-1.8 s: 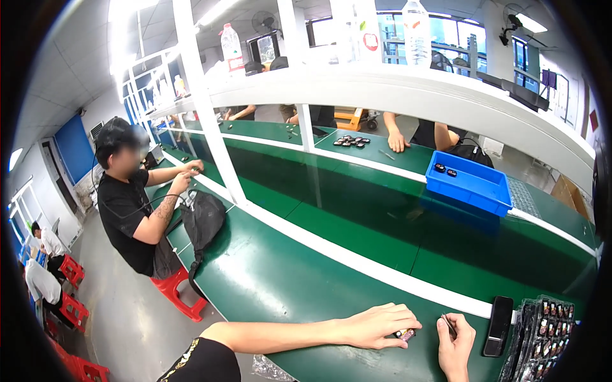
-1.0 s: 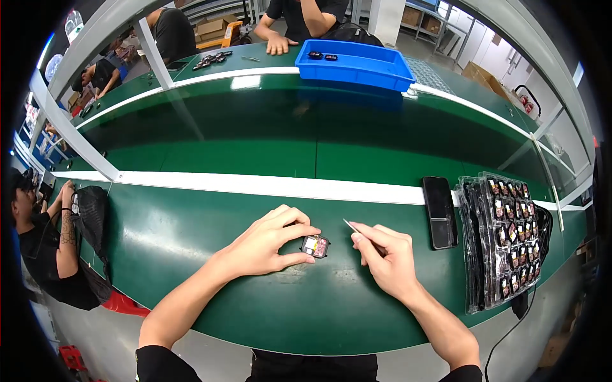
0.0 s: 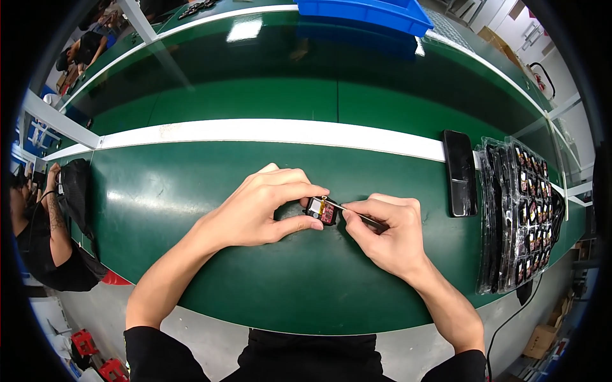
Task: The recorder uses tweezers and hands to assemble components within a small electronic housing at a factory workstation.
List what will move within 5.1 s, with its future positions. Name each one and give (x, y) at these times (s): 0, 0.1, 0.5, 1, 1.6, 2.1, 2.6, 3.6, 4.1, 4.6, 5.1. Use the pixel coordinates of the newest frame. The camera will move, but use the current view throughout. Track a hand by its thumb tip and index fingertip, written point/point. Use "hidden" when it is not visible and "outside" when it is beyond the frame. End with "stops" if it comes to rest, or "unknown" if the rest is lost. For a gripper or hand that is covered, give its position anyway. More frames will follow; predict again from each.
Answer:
metal tweezers: (356, 214) (357, 214) (356, 213) (349, 211) (348, 212) (355, 220) (353, 222) (352, 222) (342, 225) (360, 207) (367, 205)
left hand: (319, 231)/(324, 196) (318, 230)/(324, 196) (317, 228)/(323, 192) (315, 226)/(321, 192) (312, 229)/(319, 195) (303, 234)/(319, 205) (305, 235)/(318, 208) (304, 238)/(319, 204) (307, 237)/(318, 206) (318, 235)/(328, 202) (316, 236)/(329, 194)
right hand: (348, 214)/(346, 209) (348, 213)/(346, 209) (352, 214)/(349, 202) (347, 215)/(343, 200) (346, 214)/(341, 202) (347, 220)/(341, 211) (345, 222)/(340, 214) (343, 223)/(340, 213) (342, 228)/(338, 219) (357, 213)/(359, 202) (354, 209)/(362, 201)

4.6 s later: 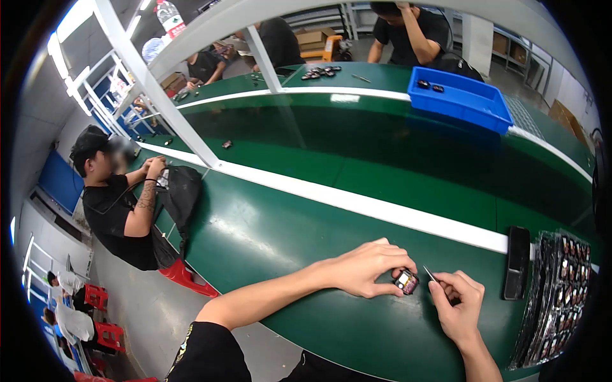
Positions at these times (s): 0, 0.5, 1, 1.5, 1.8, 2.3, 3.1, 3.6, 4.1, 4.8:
metal tweezers: (435, 281) (440, 280) (422, 286) (415, 287) (454, 310) (559, 334) (423, 285) (422, 283) (422, 279) (431, 281)
small black electronic housing: (405, 281) (406, 279) (407, 285) (404, 287) (446, 304) (555, 341) (553, 321) stops
small black electronic housing: (228, 144) (228, 144) (228, 144) (228, 144) (228, 144) (228, 144) (228, 144) (228, 144) (246, 148) (396, 286)
left hand: (399, 296)/(413, 273) (396, 298)/(415, 267) (390, 286)/(420, 259) (383, 286)/(412, 262) (387, 283)/(409, 260) (387, 286)/(407, 266) (371, 208)/(373, 200) (265, 150)/(249, 140) (262, 150)/(253, 142) (390, 282)/(415, 260)
right hand: (432, 285)/(436, 276) (430, 282)/(438, 276) (401, 298)/(416, 277) (399, 300)/(412, 280) (434, 317)/(455, 297) (549, 326)/(560, 326) (418, 284)/(434, 293) (416, 277)/(429, 289) (413, 276)/(427, 286) (420, 276)/(432, 287)

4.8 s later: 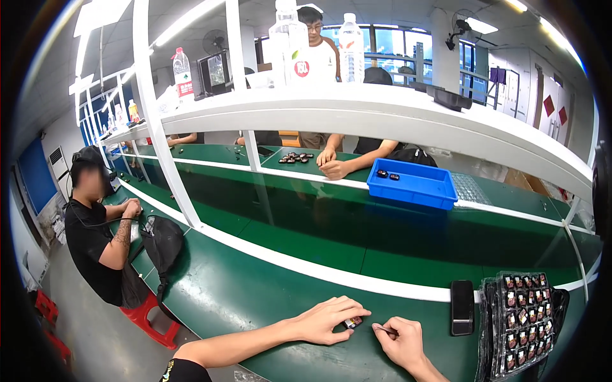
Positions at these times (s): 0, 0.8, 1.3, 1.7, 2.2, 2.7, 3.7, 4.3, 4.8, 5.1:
metal tweezers: (385, 329) (389, 322) (379, 333) (376, 336) (375, 336) (374, 336) stops
left hand: (349, 332)/(369, 314) (341, 333)/(354, 313) (347, 341)/(358, 321) (349, 339)/(356, 322) (346, 341)/(357, 322) (348, 340)/(355, 323) stops
right hand: (375, 326)/(387, 334) (388, 324)/(386, 321) (374, 333)/(375, 330) (370, 334)/(371, 333) (369, 334)/(369, 332) (369, 335)/(370, 334) (369, 335)/(370, 334) (368, 335)/(368, 332) stops

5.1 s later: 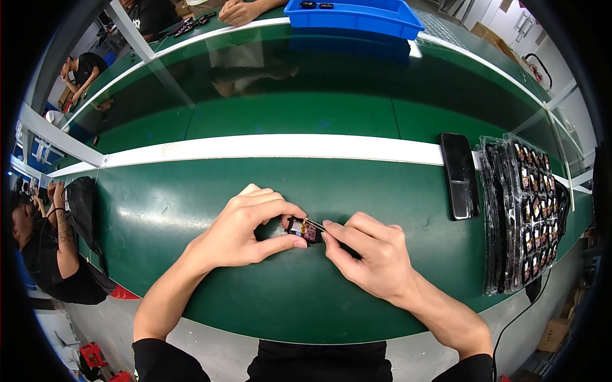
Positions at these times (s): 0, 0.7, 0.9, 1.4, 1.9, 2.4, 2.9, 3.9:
small black electronic housing: (304, 230) (300, 238) stops
left hand: (303, 246)/(300, 219) (292, 255)/(303, 223) (294, 255)/(304, 224) (296, 256)/(305, 228) stops

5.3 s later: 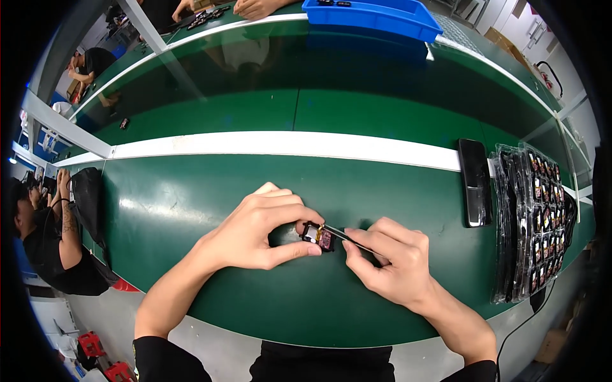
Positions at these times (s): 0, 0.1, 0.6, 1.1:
left hand: (317, 252)/(318, 226) (315, 252)/(318, 225) (313, 253)/(319, 227) (304, 256)/(316, 226)

